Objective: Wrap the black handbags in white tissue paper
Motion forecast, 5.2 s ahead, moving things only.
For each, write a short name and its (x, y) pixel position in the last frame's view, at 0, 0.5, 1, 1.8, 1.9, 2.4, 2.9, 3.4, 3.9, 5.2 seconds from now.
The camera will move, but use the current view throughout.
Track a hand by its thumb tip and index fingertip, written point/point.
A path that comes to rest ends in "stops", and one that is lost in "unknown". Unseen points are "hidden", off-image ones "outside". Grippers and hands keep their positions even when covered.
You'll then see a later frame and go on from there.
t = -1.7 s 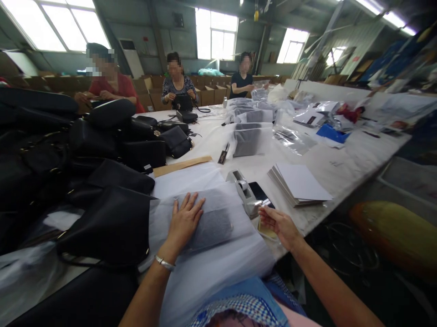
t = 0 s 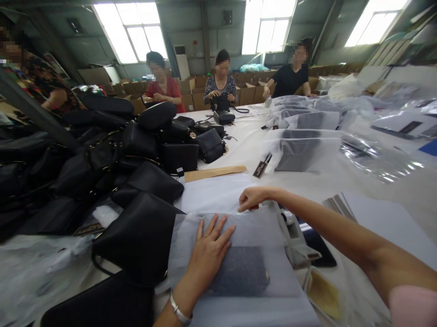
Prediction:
black handbag wrapped in white tissue: (234, 268) (234, 268) (234, 268) (234, 268) (234, 268) (234, 268) (234, 268) (234, 268) (228, 271) (223, 204)
strip of clear tape: hidden hidden (313, 266) (321, 261) (313, 258) (210, 223) (208, 218) (213, 216) hidden hidden
right hand: (240, 214)/(248, 210) (304, 228)/(303, 226) (324, 253)/(319, 248) (350, 272)/(331, 261) (344, 268)/(321, 259) (215, 227)/(220, 224) (211, 222)/(217, 214) (220, 209)/(219, 207) (220, 233)/(216, 215) unknown

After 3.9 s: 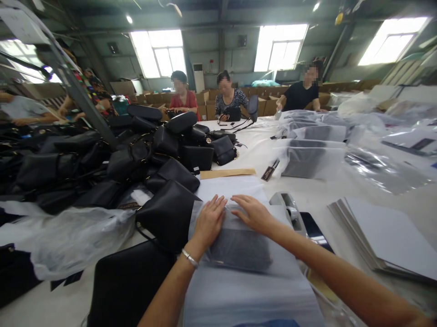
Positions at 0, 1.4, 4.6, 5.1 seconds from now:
black handbag wrapped in white tissue: (238, 247) (235, 192) (295, 154) (295, 154)
black leather handbag: (167, 213) (167, 213) (167, 213) (142, 206)
left hand: (225, 214)/(228, 201) (226, 207)/(219, 195) unknown

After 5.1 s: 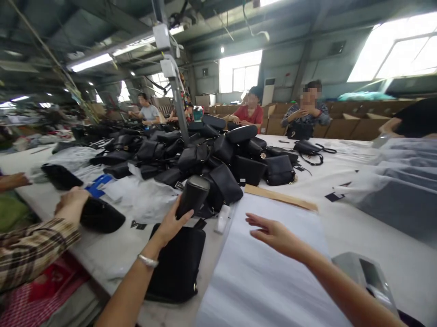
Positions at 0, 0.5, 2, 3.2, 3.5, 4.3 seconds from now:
black leather handbag: (193, 197) (205, 208) (276, 281) (280, 296) (279, 301) (279, 297)
white tissue paper sheet: (266, 268) (266, 268) (266, 268) (266, 268) (266, 268) (276, 272)
left hand: (192, 209)/(183, 192) (213, 236)/(209, 211) (224, 274)/(232, 259) (270, 303)/(277, 281) (266, 300)/(276, 281) (263, 299)/(275, 280)
right hand: (251, 233)/(245, 215) (208, 213)/(214, 210) (318, 300)/(321, 277) outside (299, 237)/(297, 235) (293, 218)/(290, 219)

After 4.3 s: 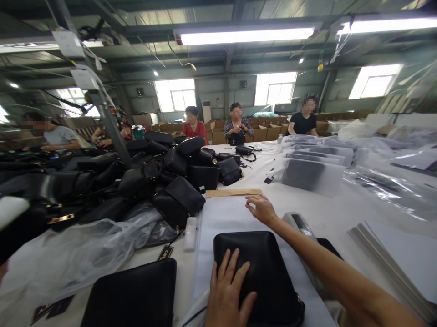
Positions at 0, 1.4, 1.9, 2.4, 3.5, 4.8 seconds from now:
black leather handbag: (256, 277) (253, 285) (257, 285) (256, 286) (258, 289) (258, 289)
white tissue paper sheet: (249, 259) (261, 299) (265, 312) outside (263, 314) (256, 306)
left hand: (245, 291)/(249, 264) (258, 306)/(257, 273) (257, 310)/(257, 275) (258, 308)/(256, 275) (247, 287)/(248, 290) (233, 326)/(219, 264)
right hand: (248, 204)/(247, 206) outside outside outside (272, 312)/(256, 284) (251, 257)/(251, 257)

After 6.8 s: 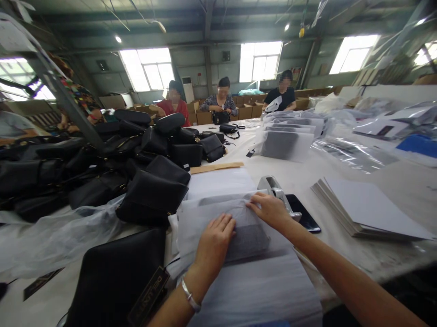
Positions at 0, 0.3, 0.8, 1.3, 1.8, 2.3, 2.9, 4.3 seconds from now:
strip of clear tape: hidden hidden (281, 200) (295, 228) (305, 225) (237, 206) (234, 202) (238, 199)
left hand: (231, 231)/(236, 222) (229, 229)/(234, 214) stops
right hand: (248, 203)/(251, 205) (273, 196)/(270, 190) (287, 203)/(284, 203) (303, 230)/(297, 232) (320, 224)/(303, 221) (240, 210)/(242, 210) (236, 203)/(239, 196) (301, 224)/(297, 228)

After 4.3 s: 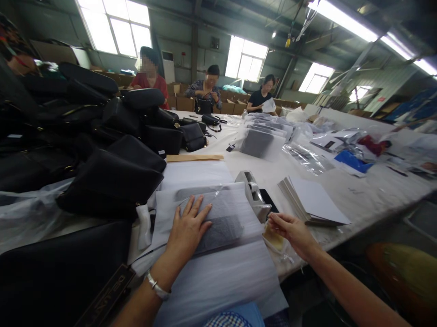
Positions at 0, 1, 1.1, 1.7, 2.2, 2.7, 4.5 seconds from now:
black leather handbag: (208, 221) (208, 221) (208, 221) (208, 221) (206, 223) (196, 187) (257, 143)
white tissue paper sheet: (208, 219) (208, 219) (208, 219) (208, 219) (209, 220) (196, 187) (255, 140)
black handbag with gold zipper: (109, 184) (109, 184) (109, 184) (109, 184) (109, 184) (109, 184) (124, 182)
strip of clear tape: (264, 214) (189, 199) (184, 195) (191, 201) hidden hidden hidden
left hand: (207, 221)/(211, 205) (184, 208)/(183, 189) (184, 208)/(179, 188) (183, 210)/(177, 190) (212, 208)/(208, 189) (170, 191)/(167, 177) (93, 170)/(79, 165)
right hand: (272, 215)/(267, 218) (199, 202)/(185, 199) (194, 200)/(177, 193) (201, 184)/(199, 174) (226, 240)/(211, 219) (221, 190)/(214, 178) (209, 167)/(204, 162)

